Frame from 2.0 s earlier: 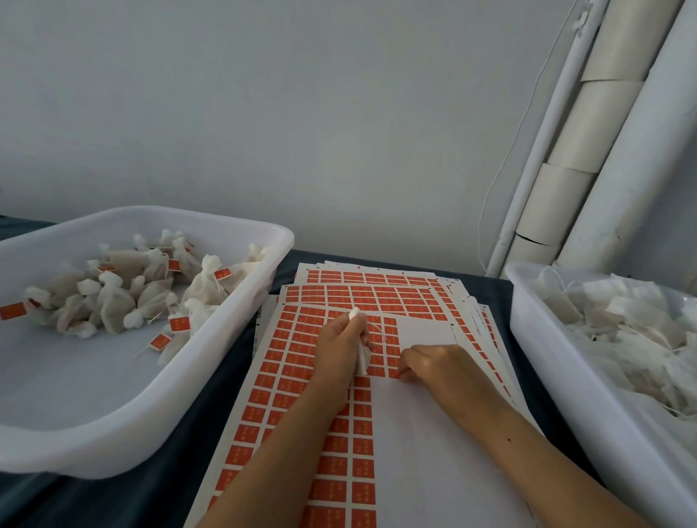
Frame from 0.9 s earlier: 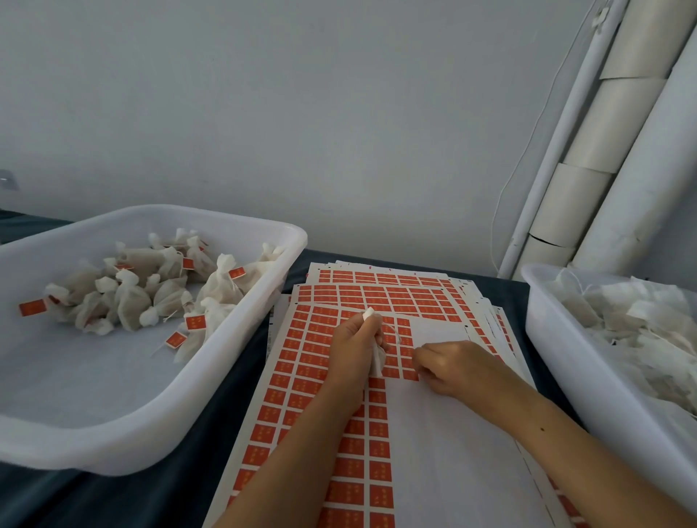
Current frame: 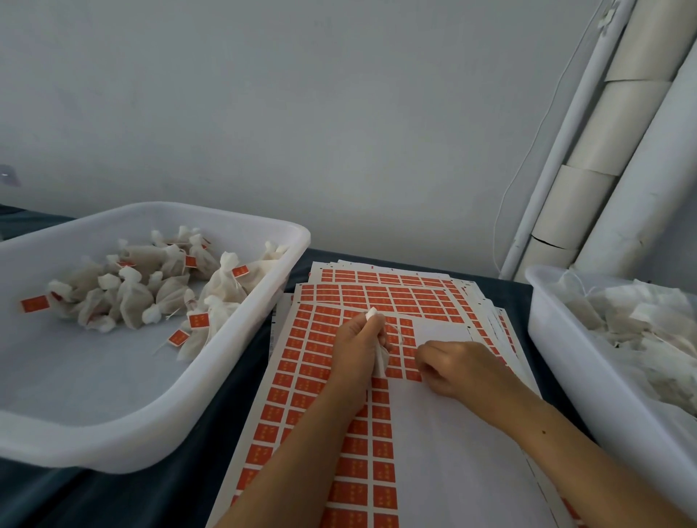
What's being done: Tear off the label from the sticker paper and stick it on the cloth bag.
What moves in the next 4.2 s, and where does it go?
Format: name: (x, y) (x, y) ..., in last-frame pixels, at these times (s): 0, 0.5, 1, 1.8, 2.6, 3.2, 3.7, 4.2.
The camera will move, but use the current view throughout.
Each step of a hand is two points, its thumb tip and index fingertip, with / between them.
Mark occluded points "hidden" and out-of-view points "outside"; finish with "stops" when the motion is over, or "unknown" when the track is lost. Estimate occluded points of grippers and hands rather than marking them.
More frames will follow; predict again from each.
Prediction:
orange sticker label: (404, 373) (404, 373) (404, 373) (404, 373) (404, 373) (403, 372) (399, 364) (440, 314)
left hand: (380, 312)/(391, 332) (378, 311)/(392, 328) (380, 313)/(391, 330) (379, 313)/(391, 333) (380, 313)/(392, 332) (378, 314)/(390, 331) (382, 311)/(394, 325) (386, 317)/(390, 316)
right hand: (408, 367)/(401, 351) (414, 381)/(394, 359) (410, 366)/(398, 351) (414, 366)/(397, 351) (410, 377)/(394, 352) (396, 354)/(396, 335) (410, 344)/(413, 331) (456, 310)/(458, 308)

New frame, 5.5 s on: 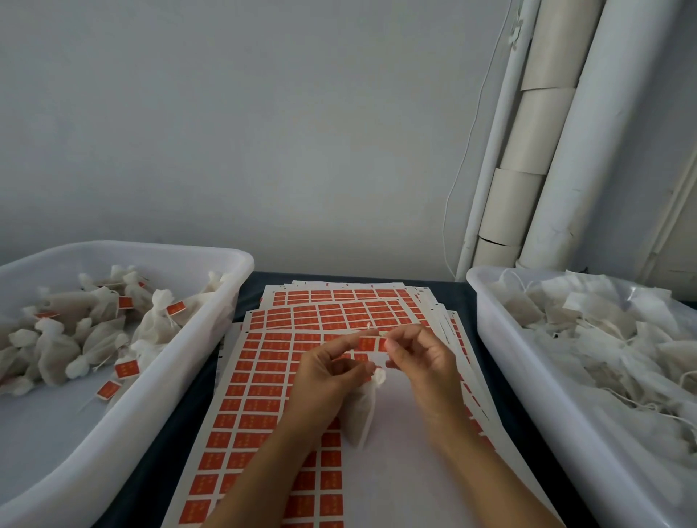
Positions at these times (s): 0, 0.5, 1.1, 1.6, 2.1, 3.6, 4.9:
orange sticker label: (378, 335) (380, 338) (381, 339) (382, 342) (379, 353) (374, 348) (381, 362)
left hand: (376, 360)/(376, 330) (376, 366)/(384, 330) (376, 367)/(384, 330) (377, 369)/(385, 332) (376, 370)/(388, 336) (369, 349)/(382, 363) (377, 365)/(384, 373)
right hand: (387, 337)/(386, 334) (381, 342)/(382, 340) (382, 340)/(384, 339) (377, 345)/(383, 343) (371, 348)/(386, 333) (377, 357)/(379, 352) (381, 351)/(387, 354)

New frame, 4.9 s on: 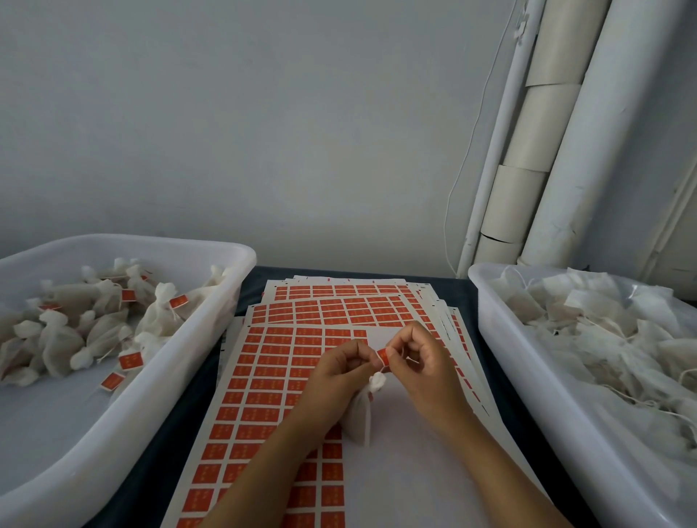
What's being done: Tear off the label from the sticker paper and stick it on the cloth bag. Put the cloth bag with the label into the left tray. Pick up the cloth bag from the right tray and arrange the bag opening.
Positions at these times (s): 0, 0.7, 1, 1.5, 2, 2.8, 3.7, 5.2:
white cloth drawstring bag: (358, 412) (356, 415) (357, 416) (362, 400) (351, 391) (215, 242) hidden hidden
left hand: (378, 359)/(385, 368) (379, 360)/(393, 374) (376, 355)/(386, 373) (351, 335)/(366, 357) (346, 403)/(345, 379) (222, 251)/(203, 240) (417, 267)/(418, 254) (401, 286)/(386, 283)
right hand: (382, 346)/(388, 349) (378, 344)/(386, 341) (380, 345)/(373, 365) (339, 398)/(352, 351) (347, 407)/(347, 377) (236, 259)/(226, 244) (446, 242)/(424, 243) (400, 249)/(402, 256)

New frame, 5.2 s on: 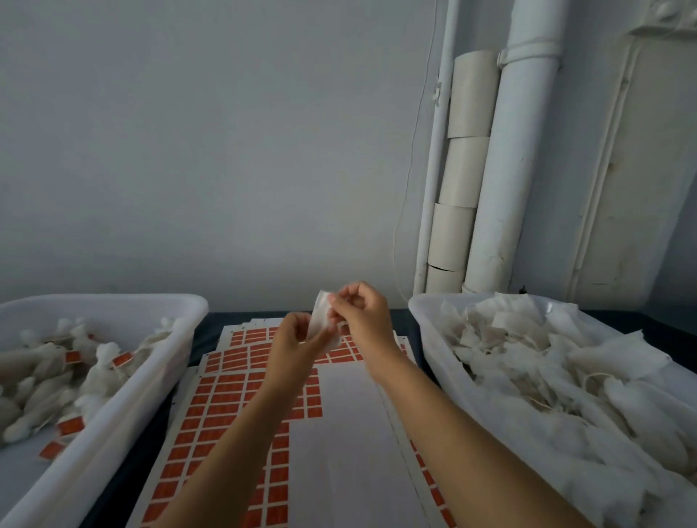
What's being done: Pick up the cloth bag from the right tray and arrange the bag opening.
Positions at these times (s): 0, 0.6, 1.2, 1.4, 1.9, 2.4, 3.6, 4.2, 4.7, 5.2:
white cloth drawstring bag: (322, 320) (291, 387) (287, 391) (282, 400) (276, 402) (286, 403) (279, 393) (282, 405) (291, 407) (296, 418)
left hand: (335, 325)/(324, 324) (272, 364)/(282, 364) (309, 381)/(295, 366) (294, 374)/(297, 382) (281, 362)/(287, 382) (275, 370)/(295, 375) (289, 368)/(290, 369) (287, 374)/(276, 376) (298, 387)/(291, 372) (295, 383)/(291, 368)
right hand: (332, 293)/(333, 299) (301, 368)/(297, 363) (306, 373)/(296, 385) (301, 379)/(294, 392) (324, 368)/(321, 394) (313, 375)/(309, 388) (293, 381)/(292, 380) (284, 391)/(284, 387) (289, 384)/(295, 382) (290, 383)/(293, 377)

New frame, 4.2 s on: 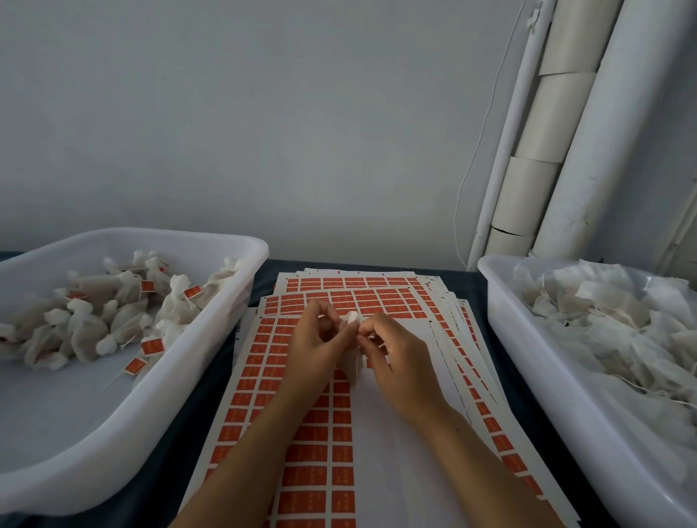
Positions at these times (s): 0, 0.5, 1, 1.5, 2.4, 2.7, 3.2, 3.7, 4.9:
white cloth drawstring bag: (351, 351) (360, 353) (364, 364) (357, 360) (367, 352) (367, 345) (367, 343) (360, 341) (348, 350)
left hand: (355, 321)/(345, 321) (366, 334)/(361, 319) (362, 331)/(360, 316) (359, 332)/(358, 330) (391, 357)/(377, 330) (371, 330)/(373, 331) (372, 325)/(369, 324) (374, 326)/(373, 326) (358, 318)/(358, 339)
right hand: (355, 336)/(353, 333) (359, 331)/(367, 328) (359, 330)/(363, 324) (366, 335)/(361, 324) (373, 329)/(378, 327) (372, 327)/(375, 323) (373, 321)/(384, 317) (386, 316)/(396, 317) (392, 318)/(399, 310)

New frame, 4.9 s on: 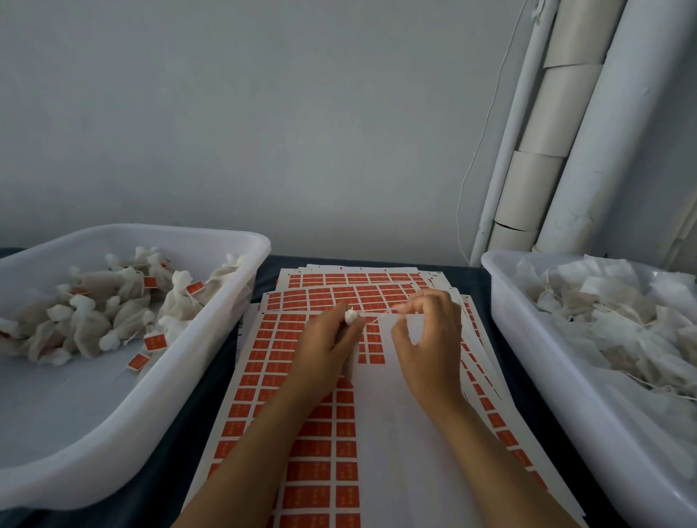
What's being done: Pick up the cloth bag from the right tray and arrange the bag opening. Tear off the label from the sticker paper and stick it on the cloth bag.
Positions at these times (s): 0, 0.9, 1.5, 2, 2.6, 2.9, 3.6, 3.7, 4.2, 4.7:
white cloth drawstring bag: (351, 346) (359, 351) (329, 337) stops
left hand: (360, 314)/(360, 335) (371, 321)/(373, 337) (331, 307)/(337, 328) (329, 307)/(339, 323) (332, 309)/(339, 329) stops
right hand: (394, 314)/(401, 306) (369, 325)/(376, 334) (380, 353)/(374, 343) (375, 359)/(368, 340) (378, 357)/(369, 340) (376, 360)/(365, 337) (392, 380)/(374, 357) (394, 389)/(376, 363) (372, 353)/(362, 338) (378, 353)/(368, 348)

